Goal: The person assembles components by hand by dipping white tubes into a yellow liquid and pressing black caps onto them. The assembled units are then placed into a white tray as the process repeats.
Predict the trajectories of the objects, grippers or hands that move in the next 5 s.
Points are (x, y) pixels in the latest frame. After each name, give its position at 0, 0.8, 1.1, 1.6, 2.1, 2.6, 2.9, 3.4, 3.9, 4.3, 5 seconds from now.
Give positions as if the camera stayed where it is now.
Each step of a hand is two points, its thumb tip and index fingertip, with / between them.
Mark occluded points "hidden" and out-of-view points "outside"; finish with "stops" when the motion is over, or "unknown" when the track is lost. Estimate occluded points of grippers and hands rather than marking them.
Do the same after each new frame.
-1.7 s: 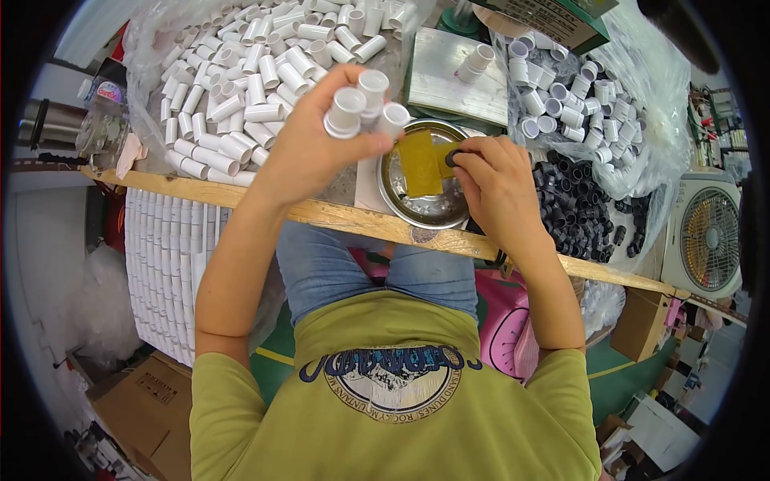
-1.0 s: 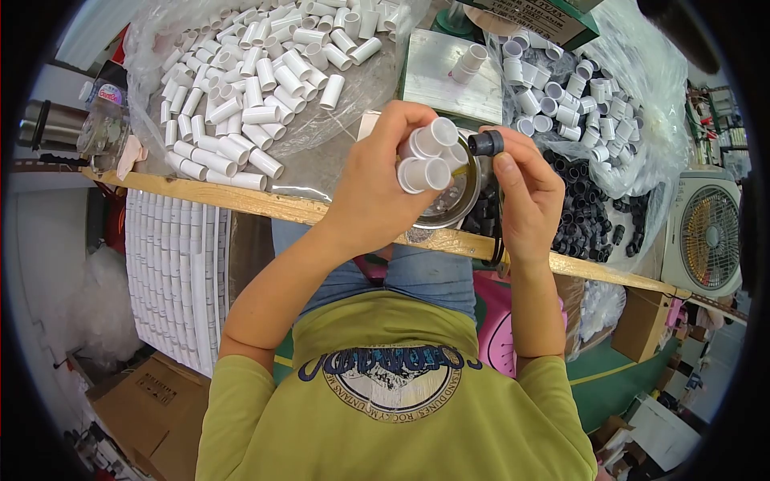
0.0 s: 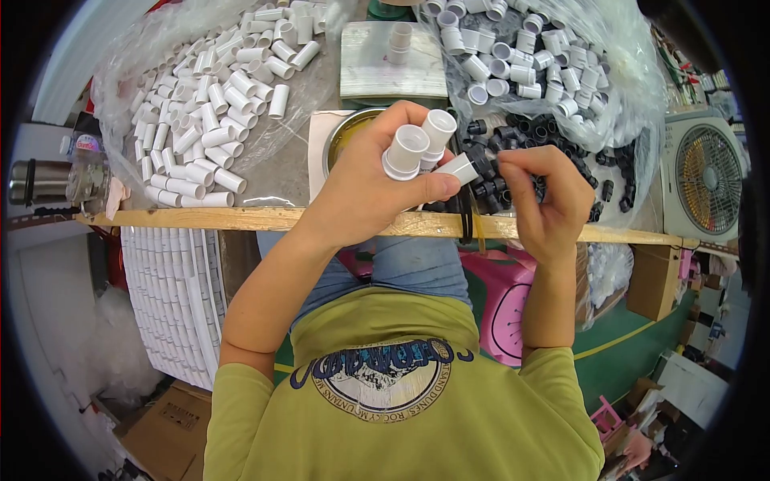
bunch of white assembled tubes: (419, 144) (532, 212) (523, 213) (527, 221) (435, 167) (353, 142) (372, 98) (344, 88) (366, 86) (378, 33) (355, 165)
white plastic tube: (455, 172) (542, 235) (536, 235) (539, 237) (470, 193) (392, 152) (405, 107) (372, 94) (395, 100) (399, 75) (405, 42)
black plastic cap: (479, 160) (538, 217) (554, 235) (553, 237) (491, 185) (416, 135) (424, 93) (385, 77) hidden hidden hidden
white assembled tube: (399, 42) (399, 42) (399, 42) (399, 42) (399, 42) (399, 42) (399, 42) (399, 42) (399, 42) (415, 37) (383, 126)
short white sleeve: hidden hidden hidden hidden (498, 103) (474, 94) (461, 65) (385, 68) hidden hidden hidden
left hand: (455, 187)/(441, 133) (544, 256)/(547, 202) (531, 254)/(538, 202) (529, 254)/(539, 204) (471, 201)/(459, 160) (390, 167)/(374, 125) (399, 120)/(383, 89) (366, 106)/(351, 76) (385, 112)/(372, 71) (392, 53)/(366, 19) (368, 159)/(350, 128)
right hand: (505, 164)/(508, 146) (559, 214)/(547, 209) (631, 220)/(622, 218) (579, 217)/(577, 214) (649, 239)/(659, 230) (477, 102)/(488, 87) (471, 97)/(472, 88) (405, 88)/(398, 58) (411, 112)/(390, 80) (411, 62)/(417, 42) (377, 137)/(366, 117)

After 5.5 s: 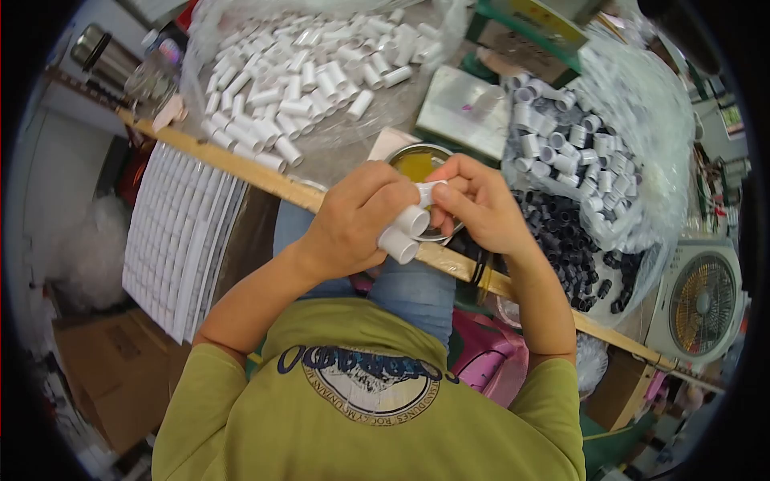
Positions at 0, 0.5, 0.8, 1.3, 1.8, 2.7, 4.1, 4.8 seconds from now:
bunch of white assembled tubes: (404, 233) (130, 291) (152, 307) (188, 242) (179, 281) hidden hidden hidden
white plastic tube: (486, 101) (486, 101) (486, 101) (486, 101) (486, 101) (486, 101) (486, 101) (517, 109)
white plastic tube: hidden (295, 147) (295, 147) (295, 147) (295, 147) (299, 151) (439, 161) (486, 102)
black plastic cap: hidden hidden hidden hidden hidden (436, 186) (466, 157) hidden
left hand: (405, 219)/(417, 195) (145, 287)/(135, 281) (166, 309)/(155, 299) (191, 245)/(177, 236) (187, 288)/(174, 278) (286, 153)/(297, 139) (440, 176)/(436, 157) (477, 108)/(480, 79)
right hand: (433, 187)/(430, 192) (523, 222)/(521, 190) (499, 266)/(496, 226) (512, 246)/(520, 243) (531, 239)/(537, 243) (447, 201)/(449, 191) (492, 168)/(503, 137) (499, 133)/(513, 119)

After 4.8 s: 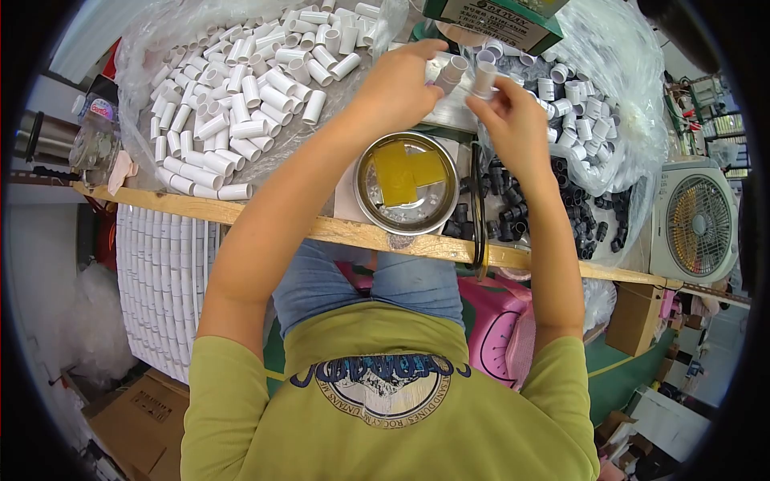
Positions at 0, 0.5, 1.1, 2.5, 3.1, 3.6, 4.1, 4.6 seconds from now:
white plastic tube: (484, 76) (423, 193) (317, 80) (369, 152) (395, 154) (402, 143) (432, 152) (397, 53)
white plastic tube: (314, 106) (314, 106) (319, 100) (418, 151) (433, 159) (437, 151) (464, 150) (416, 51)
left hand: (442, 84)/(438, 52) (421, 216)/(422, 201) (321, 100)/(316, 83) (414, 165)/(413, 135) (430, 171)/(431, 153) (438, 163)/(439, 145) (442, 160)/(447, 130) (416, 82)/(417, 59)
right hand: (470, 105)/(481, 86) (428, 188)/(430, 169) (513, 176)/(518, 170) (467, 160)/(454, 150) (497, 133)/(501, 118) (504, 136)/(505, 115) (486, 169)/(477, 135) (447, 102)/(462, 82)

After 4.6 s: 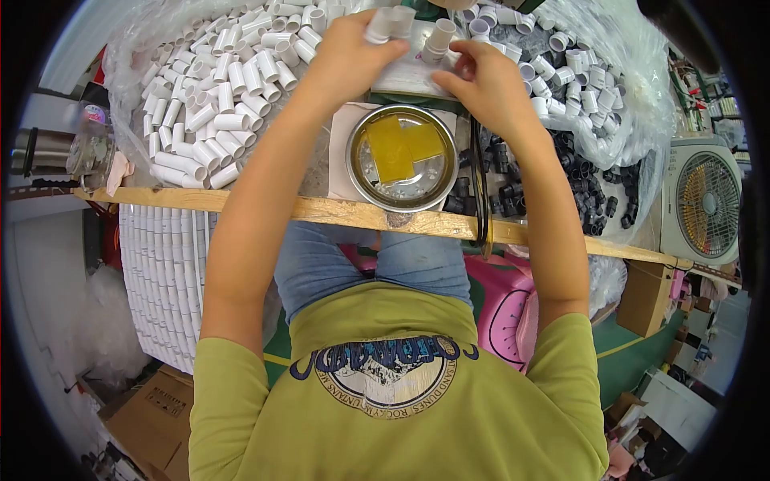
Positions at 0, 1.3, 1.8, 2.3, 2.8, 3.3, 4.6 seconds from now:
white plastic tube: (383, 25) (219, 176) (216, 164) (266, 137) (340, 153) (313, 151) (385, 119)
white plastic tube: (438, 41) (222, 156) (220, 139) (288, 119) (366, 141) (328, 130) (407, 98)
white plastic tube: (402, 22) (435, 48) stops
white plastic tube: hidden (234, 170) (239, 148) (311, 130) (392, 161) (357, 141) (430, 129)
black plastic cap: hidden hidden hidden hidden (531, 195) (420, 134) (461, 120)
left hand: (404, 52)/(405, 30) (223, 179)/(219, 150) (246, 152)/(230, 131) (313, 145)/(305, 110) (386, 179)/(384, 136) (356, 160)/(348, 125) (431, 141)/(420, 106)
right hand: (440, 72)/(455, 51) (498, 197)/(498, 188) (486, 190)/(488, 186) (552, 243)/(552, 233) (531, 200)/(532, 186) (432, 147)/(432, 137) (494, 130)/(490, 95)

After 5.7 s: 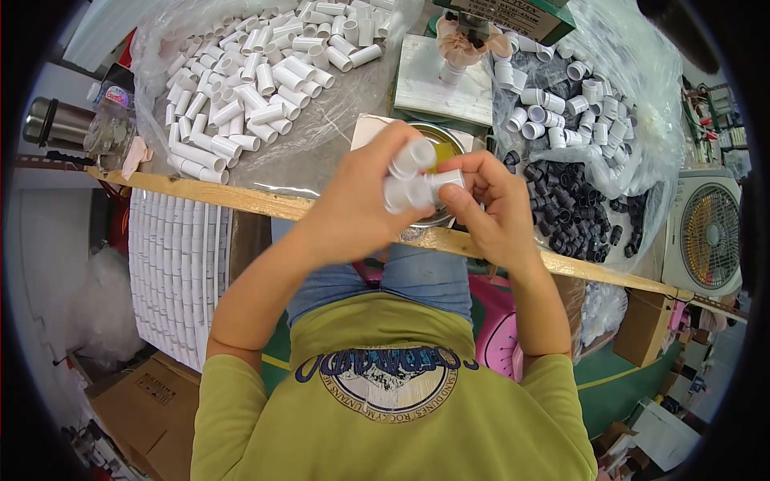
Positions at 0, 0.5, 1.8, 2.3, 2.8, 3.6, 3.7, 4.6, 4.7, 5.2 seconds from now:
white plastic tube: (407, 194) (403, 313) (191, 346) (202, 361) hidden hidden hidden hidden hidden hidden
white plastic tube: (413, 158) (418, 281) hidden hidden (146, 280) hidden hidden (62, 124) (55, 190) (188, 291)
white plastic tube: (445, 184) (451, 301) hidden hidden hidden hidden hidden hidden hidden hidden
white ribbed foam tray: hidden hidden hidden hidden hidden hidden hidden (110, 43) (101, 84) (141, 312)
left hand: (429, 210)/(427, 165) (434, 327)/(438, 291) (201, 351)/(185, 343) (206, 364)/(192, 360) (152, 273)/(144, 270) outside outside unknown
right hand: (442, 191)/(442, 170) (451, 309)/(454, 287) (478, 216)/(483, 212) (505, 211)/(511, 195) (504, 222)/(509, 192) (535, 205)/(540, 197) stops

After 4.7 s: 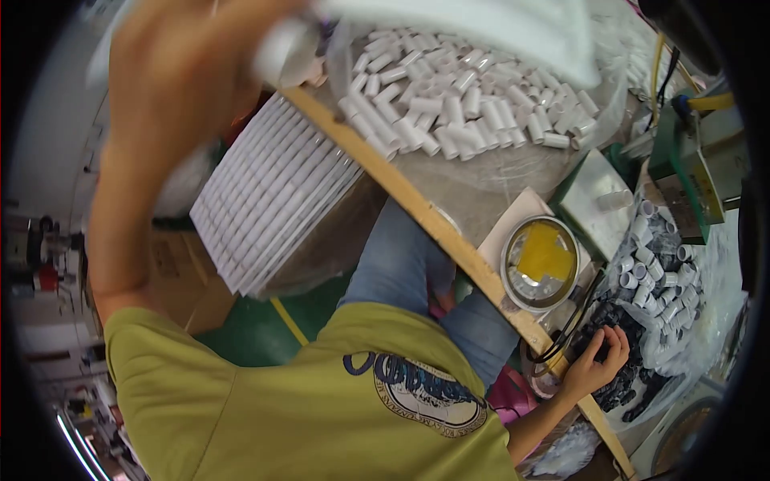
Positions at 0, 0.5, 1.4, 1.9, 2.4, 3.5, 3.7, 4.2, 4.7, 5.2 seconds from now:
white plastic tube: (286, 51) (277, 217) (332, 160) hidden hidden hidden hidden hidden hidden hidden
white ribbed foam tray: (445, 24) (228, 205) (269, 176) stops
left hand: (259, 15)/outside (278, 217)/(285, 199) (339, 178)/(322, 155) (326, 189)/(311, 172) (328, 185)/(312, 167) (468, 100)/(473, 82) (473, 114)/(477, 96) (491, 123)/(495, 97) (464, 138)/(474, 116) (486, 167)/(496, 149)
right hand: (604, 333)/(608, 330) (603, 335)/(607, 333) (602, 332)/(606, 331) (603, 332)/(608, 330) (598, 329)/(607, 321) (623, 312)/(628, 316) (632, 328)/(629, 334) (620, 345)/(623, 344) (608, 390)/(604, 394) (622, 351)/(630, 340)

